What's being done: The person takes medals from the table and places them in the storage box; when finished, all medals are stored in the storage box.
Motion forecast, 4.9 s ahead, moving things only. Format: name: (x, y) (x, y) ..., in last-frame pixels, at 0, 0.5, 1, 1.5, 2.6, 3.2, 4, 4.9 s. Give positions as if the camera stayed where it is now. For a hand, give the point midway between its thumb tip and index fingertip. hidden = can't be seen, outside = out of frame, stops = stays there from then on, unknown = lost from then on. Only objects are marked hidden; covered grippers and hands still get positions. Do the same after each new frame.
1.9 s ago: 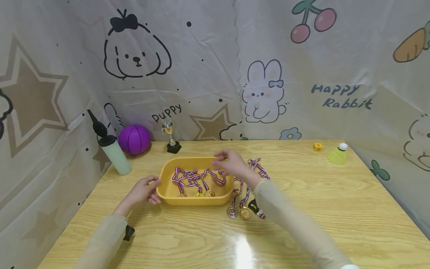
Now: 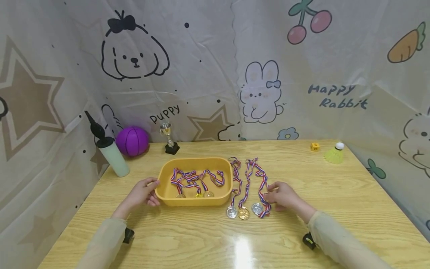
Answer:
silver medal with striped ribbon: (257, 208) (257, 208) (259, 208) (260, 207) (270, 197) (277, 192) (271, 170) (218, 177)
right hand: (264, 192) (262, 197) (263, 196) (264, 187) (266, 171) (268, 162) (258, 135) (205, 147)

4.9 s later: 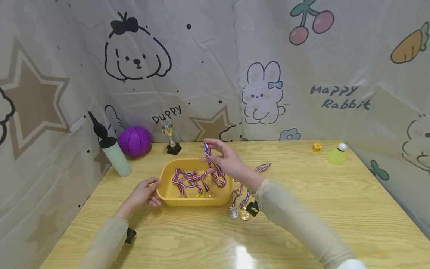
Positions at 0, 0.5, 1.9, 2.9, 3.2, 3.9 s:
silver medal with striped ribbon: (219, 178) (210, 190) (209, 195) stops
right hand: (206, 148) (205, 164) (207, 173) (253, 186) (249, 193) (243, 195)

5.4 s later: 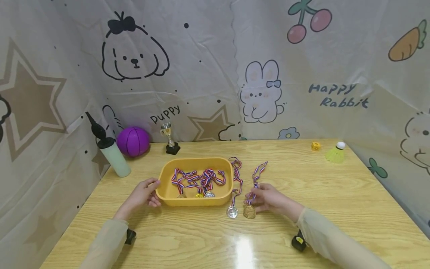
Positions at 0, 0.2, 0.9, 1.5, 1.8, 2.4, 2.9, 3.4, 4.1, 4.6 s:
gold medal with striped ribbon: (249, 212) (250, 212) (250, 187) (221, 167) (214, 170) (209, 183) (208, 189) (209, 192) (211, 195) (213, 196)
right hand: (248, 189) (250, 188) (249, 162) (222, 140) (214, 145) (209, 160) (208, 167) (207, 171) (205, 175) (213, 168)

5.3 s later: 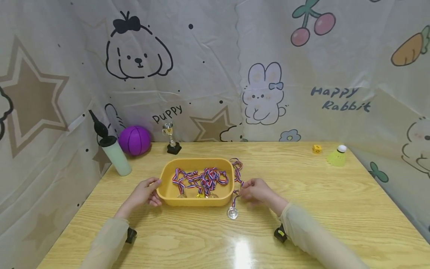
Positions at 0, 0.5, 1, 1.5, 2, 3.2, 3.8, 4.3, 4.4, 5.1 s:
silver medal with striped ribbon: (232, 214) (233, 214) (233, 212) (234, 210) (234, 211) (242, 202) (245, 200) (248, 196) (250, 193) (246, 172)
right hand: (240, 189) (235, 196) (234, 195) (237, 194) (236, 195) (240, 187) (242, 183) (243, 179) (244, 176) (242, 153)

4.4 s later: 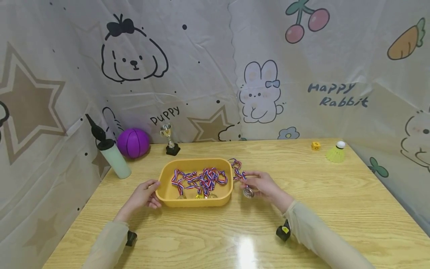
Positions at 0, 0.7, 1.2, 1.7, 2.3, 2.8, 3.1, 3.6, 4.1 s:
silver medal with striped ribbon: (249, 192) (244, 171) (234, 167) (210, 160) (189, 164) (183, 168) (186, 181) (190, 191) (192, 195)
right hand: (242, 175) (240, 152) (227, 147) (204, 141) (186, 147) (181, 152) (185, 164) (190, 176) (190, 178)

